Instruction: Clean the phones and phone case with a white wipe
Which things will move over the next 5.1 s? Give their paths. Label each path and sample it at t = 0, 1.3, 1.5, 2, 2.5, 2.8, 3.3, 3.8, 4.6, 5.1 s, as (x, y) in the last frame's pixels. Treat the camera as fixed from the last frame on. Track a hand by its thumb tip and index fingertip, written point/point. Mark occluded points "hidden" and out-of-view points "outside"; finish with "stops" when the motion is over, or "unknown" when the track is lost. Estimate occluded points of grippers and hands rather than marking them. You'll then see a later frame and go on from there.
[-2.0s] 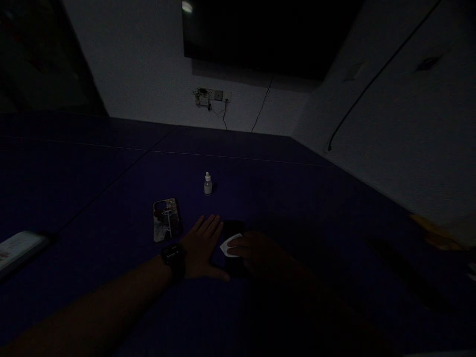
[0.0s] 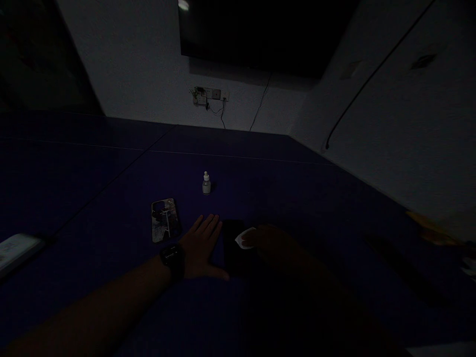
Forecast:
white wipe: (244, 238) (248, 235) (236, 239) (242, 241) (248, 241) (244, 243) (245, 239) (237, 244) (240, 242) (237, 255)
right hand: (258, 248)/(241, 247) (259, 245)/(243, 244) (254, 252)/(234, 246) (257, 254)/(240, 250) (258, 254)/(244, 251) (254, 254)/(241, 254) (256, 251)/(243, 248) (247, 255)/(232, 253) (250, 253)/(235, 250) (250, 266)/(236, 266)

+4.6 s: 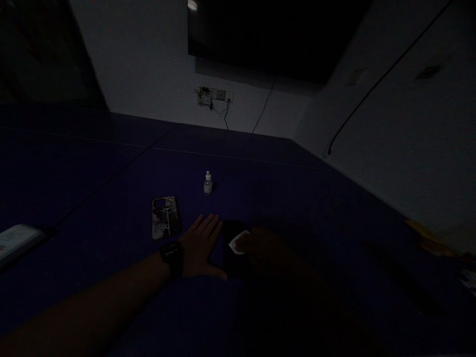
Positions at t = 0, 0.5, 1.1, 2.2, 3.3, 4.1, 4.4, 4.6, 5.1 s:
white wipe: (238, 242) (235, 255) (229, 258) (229, 260) (235, 265) (237, 255) (241, 256) (244, 256) (247, 262)
right hand: (248, 253)/(233, 250) (247, 266)/(233, 266) (242, 275)/(225, 273) (239, 273)/(223, 275) (246, 277)/(231, 281) (253, 265)/(236, 263) unknown

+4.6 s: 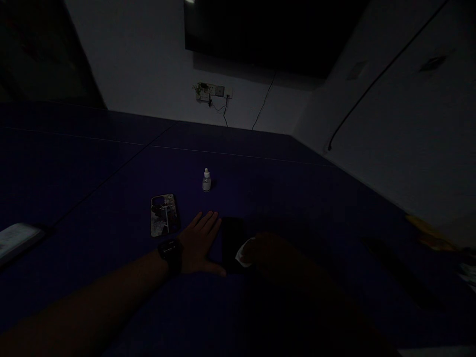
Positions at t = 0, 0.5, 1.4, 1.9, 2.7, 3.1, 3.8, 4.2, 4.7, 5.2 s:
white wipe: (243, 253) (246, 259) (249, 265) (243, 262) (247, 265) (232, 265) (245, 261) (247, 259) (244, 248) (245, 245)
right hand: (254, 264)/(240, 266) (255, 266)/(245, 269) (257, 270)/(247, 276) (254, 269)/(240, 274) (254, 271)/(243, 275) (243, 275)/(226, 276) (253, 267)/(239, 270) (252, 263)/(241, 267) (257, 257)/(240, 256) (259, 255)/(242, 254)

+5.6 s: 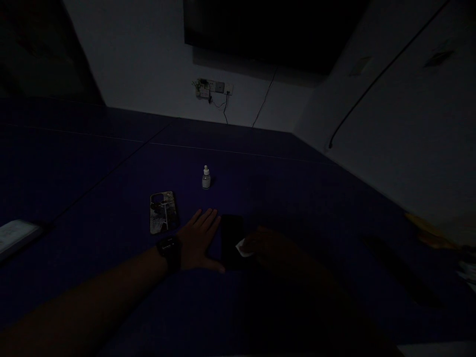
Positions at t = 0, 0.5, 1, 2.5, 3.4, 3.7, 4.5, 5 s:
white wipe: (243, 248) (246, 258) (243, 249) (243, 243) (237, 222) (237, 239) (237, 219) (236, 225)
right hand: (255, 256)/(240, 258) (255, 259)/(240, 261) (255, 257)/(239, 257) (255, 247)/(240, 247) (250, 234)/(231, 225) (248, 242)/(231, 241) (248, 231)/(229, 221) (249, 240)/(229, 229)

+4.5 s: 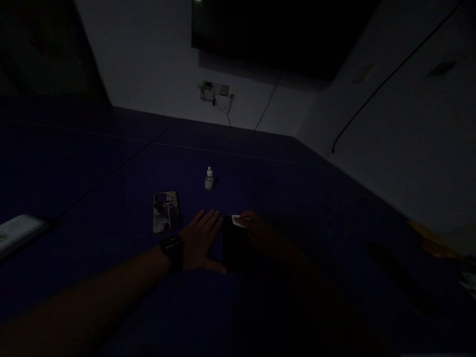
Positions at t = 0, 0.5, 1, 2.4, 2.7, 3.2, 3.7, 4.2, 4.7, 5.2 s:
white wipe: (239, 221) (238, 227) (239, 254) (233, 268) (232, 241) (231, 232) (231, 225) (255, 228) (239, 224) (248, 227)
black phone: (234, 243) (234, 243) (234, 243) (234, 243) (234, 243) (234, 243) (234, 243) (234, 243) (226, 247) (222, 234)
right hand: (249, 233)/(231, 223) (250, 242)/(230, 231) (252, 258)/(233, 254) (245, 271)/(225, 271) (242, 256)/(224, 246) (241, 244)/(222, 235) (241, 234)/(224, 227) (260, 226)/(249, 227) (247, 231)/(232, 219) (251, 232)/(241, 226)

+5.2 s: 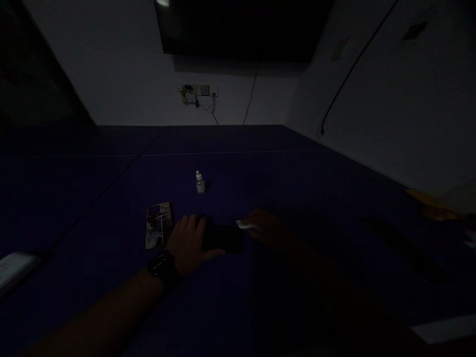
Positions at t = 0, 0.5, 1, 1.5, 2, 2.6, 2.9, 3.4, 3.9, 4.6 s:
left hand: (225, 252)/(210, 221) (219, 249)/(209, 225) (216, 246)/(213, 221) stops
right hand: (249, 229)/(239, 225) (252, 234)/(234, 228) (251, 232)/(233, 226) (255, 232)/(234, 225) (255, 235)/(235, 226) (249, 233)/(238, 229) (249, 232)/(238, 228) (250, 229)/(238, 228) (250, 230)/(239, 228) (252, 235)/(239, 235)

